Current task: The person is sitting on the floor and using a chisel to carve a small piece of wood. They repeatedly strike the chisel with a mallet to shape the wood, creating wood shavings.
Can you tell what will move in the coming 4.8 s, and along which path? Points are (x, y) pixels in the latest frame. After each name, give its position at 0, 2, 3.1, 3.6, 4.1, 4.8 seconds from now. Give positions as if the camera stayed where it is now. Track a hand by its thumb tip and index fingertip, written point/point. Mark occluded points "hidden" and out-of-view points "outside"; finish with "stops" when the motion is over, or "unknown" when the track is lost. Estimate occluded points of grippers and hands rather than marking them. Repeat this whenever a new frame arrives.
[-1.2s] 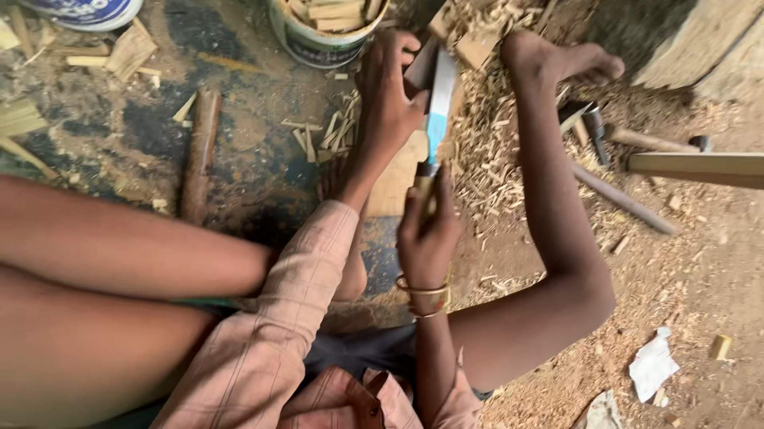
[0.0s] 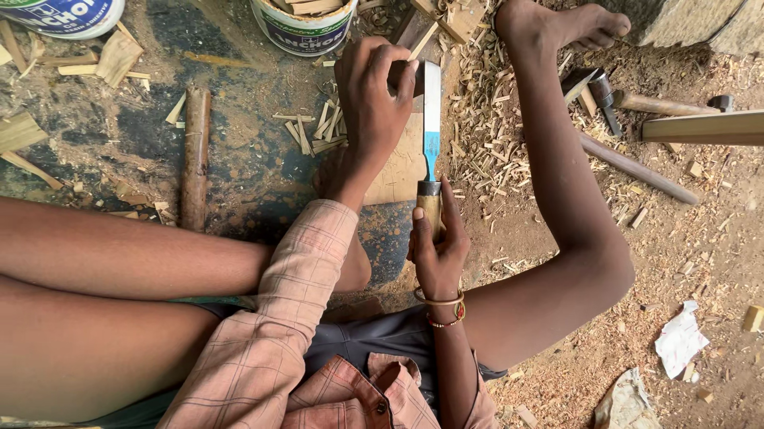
chisel with blue blade and wooden handle: (431, 160) (429, 147) (421, 135) (418, 137) (421, 148) (426, 115)
right hand: (417, 211)/(444, 178) (420, 203)/(444, 168) (416, 196)/(432, 163) (416, 195)/(428, 160) (419, 199)/(430, 167) (423, 174)/(435, 137)

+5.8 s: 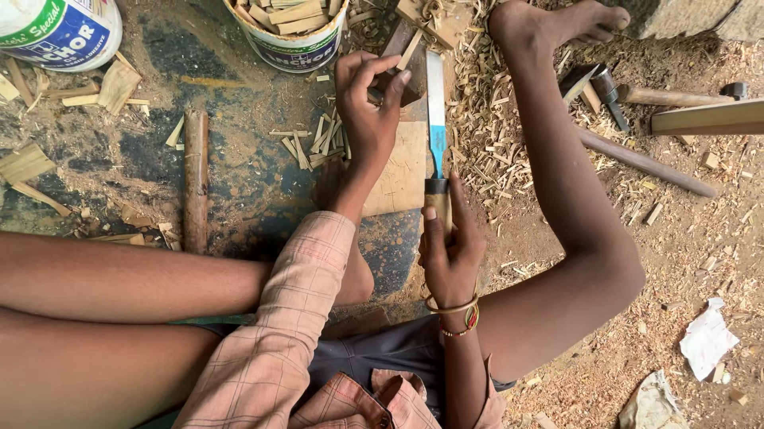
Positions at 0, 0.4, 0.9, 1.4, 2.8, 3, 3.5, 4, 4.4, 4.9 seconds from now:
chisel with blue blade and wooden handle: (438, 155) (425, 150) (416, 144) (413, 117) (427, 151) (422, 133) (416, 131) (432, 151) (421, 139) (418, 126)
thin carved wooden peg: (409, 50) (405, 39) (398, 36) (390, 43) (408, 91) (401, 81) (393, 44) (409, 62) (405, 68) (408, 71)
left hand: (407, 76)/(395, 61) (400, 76)/(391, 69) (393, 67)/(374, 53) (398, 66)/(363, 47) (435, 89)/(412, 90) (434, 82)/(394, 70) (391, 56)/(380, 42) (409, 73)/(399, 60) (414, 76)/(403, 74) (419, 77)/(404, 77)
right hand: (429, 211)/(455, 172) (423, 205)/(444, 166) (416, 201)/(430, 157) (410, 176)/(426, 137) (416, 214)/(446, 175) (408, 200)/(438, 162) (407, 190)/(436, 154) (421, 209)/(450, 175) (410, 196)/(437, 160) (402, 183)/(433, 148)

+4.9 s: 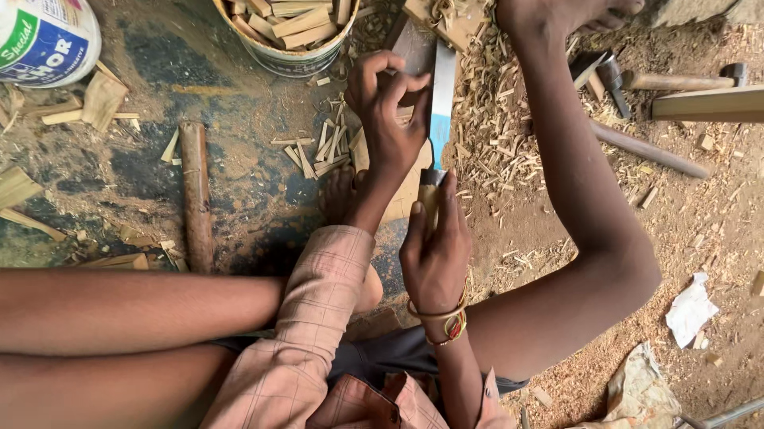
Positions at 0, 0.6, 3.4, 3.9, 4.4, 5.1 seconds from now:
chisel with blue blade and wooden handle: (437, 148) (445, 154) (453, 172) (448, 174) (445, 168) (456, 212)
thin carved wooden peg: (423, 86) hidden hidden hidden hidden (438, 65)
right hand: (422, 207)/(453, 169) (434, 217)/(462, 177) (453, 224)/(477, 189) (446, 234)/(468, 193) (435, 224)/(463, 186) (449, 263)/(475, 226)

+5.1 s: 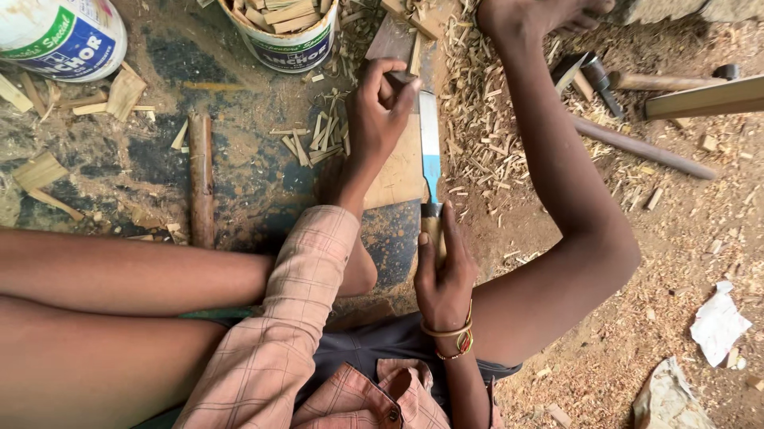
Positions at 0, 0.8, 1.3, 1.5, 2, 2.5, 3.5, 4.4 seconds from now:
chisel with blue blade and wooden handle: (432, 185) (441, 158) (437, 154) (439, 154) (434, 157) (430, 148) (424, 131) (418, 145)
thin carved wooden peg: (415, 55) (417, 60) (403, 63) (399, 60) (411, 57) (410, 56) (398, 54) (406, 37)
left hand: (410, 84)/(402, 74) (407, 84)/(406, 77) (409, 84)/(385, 48) (412, 82)/(376, 34) (406, 86)/(399, 33) (399, 74)/(402, 37) (392, 75)/(394, 54) (396, 70)/(394, 64)
right hand: (427, 233)/(451, 198) (440, 211)/(462, 176) (440, 210)/(459, 173) (443, 209)/(462, 173) (437, 211)/(457, 174) (432, 203)/(450, 160) (424, 184)/(438, 151) (416, 195)/(436, 160)

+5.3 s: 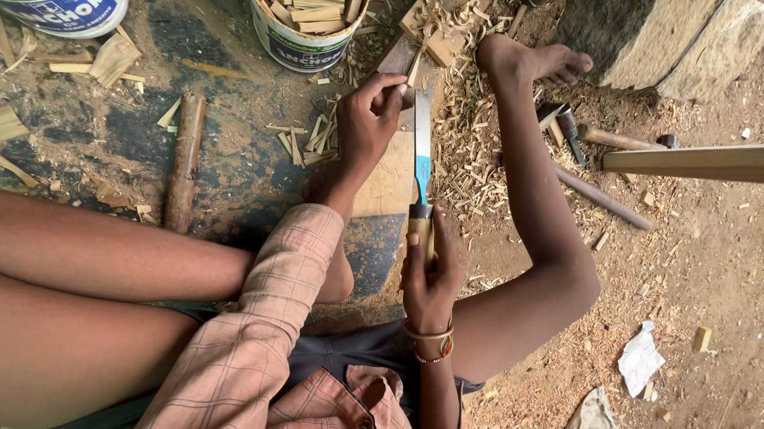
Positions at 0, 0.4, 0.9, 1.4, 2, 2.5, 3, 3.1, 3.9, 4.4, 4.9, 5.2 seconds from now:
chisel with blue blade and wooden handle: (421, 185) (420, 166) (408, 136) (434, 217) (445, 223) (460, 255) (455, 256) (463, 253) (465, 249) (466, 248) (457, 247) (492, 265)
thin carved wooden peg: (414, 69) (413, 66) (400, 63) (404, 69) (423, 63) (449, 153) (287, 191) hidden hidden hidden hidden hidden
small flat wooden stick: hidden hidden hidden hidden hidden hidden hidden hidden hidden hidden (393, 96) (420, 93)
left hand: (400, 88)/(402, 76) (397, 89)/(399, 81) (397, 87)/(396, 83) (404, 90)/(397, 78) (405, 75)/(409, 51) (420, 144)/(423, 128) (303, 187)/(292, 178) (301, 186)/(287, 166) (266, 62)/(279, 58) (279, 59)/(291, 48) (403, 81)/(394, 64) (418, 98)/(425, 84)
right hand: (415, 236)/(439, 206) (415, 218)/(438, 188) (397, 181)/(427, 151) (424, 260)/(446, 233) (431, 266)/(449, 240) (455, 301)/(438, 276) (447, 296)/(436, 272) (450, 294)/(442, 270) (453, 281)/(446, 263) (454, 280)/(447, 262) (445, 276)/(450, 261) (517, 312)/(485, 277)

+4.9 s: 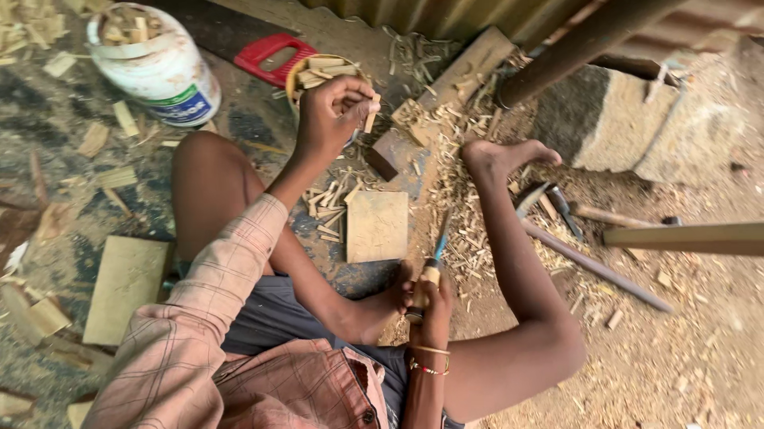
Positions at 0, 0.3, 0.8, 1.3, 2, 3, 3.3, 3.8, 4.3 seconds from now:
chisel with blue blade and wooden handle: (437, 255) (447, 243) (509, 153) (480, 94) (467, 66) (448, 72) (460, 71) (454, 104) (454, 139)
small flat wooden stick: (371, 114) (399, 122) (405, 134) (414, 132) (412, 128) (410, 130) (408, 132) (397, 133) (406, 129)
left hand: (378, 104)/(371, 94) (397, 126)/(401, 116) (402, 134)/(409, 123) (404, 131)/(407, 124) (404, 131)/(407, 122) (406, 130)/(413, 123) (404, 131)/(410, 124) (404, 129)/(411, 124) (404, 131)/(413, 116)
right hand: (426, 280)/(432, 269) (465, 279)/(446, 259) (566, 128)/(552, 118) (501, 62)/(511, 74) (487, 31)/(480, 63) (451, 39)/(468, 53) (465, 39)/(468, 58) (462, 79)/(474, 90) (450, 149)/(475, 131)

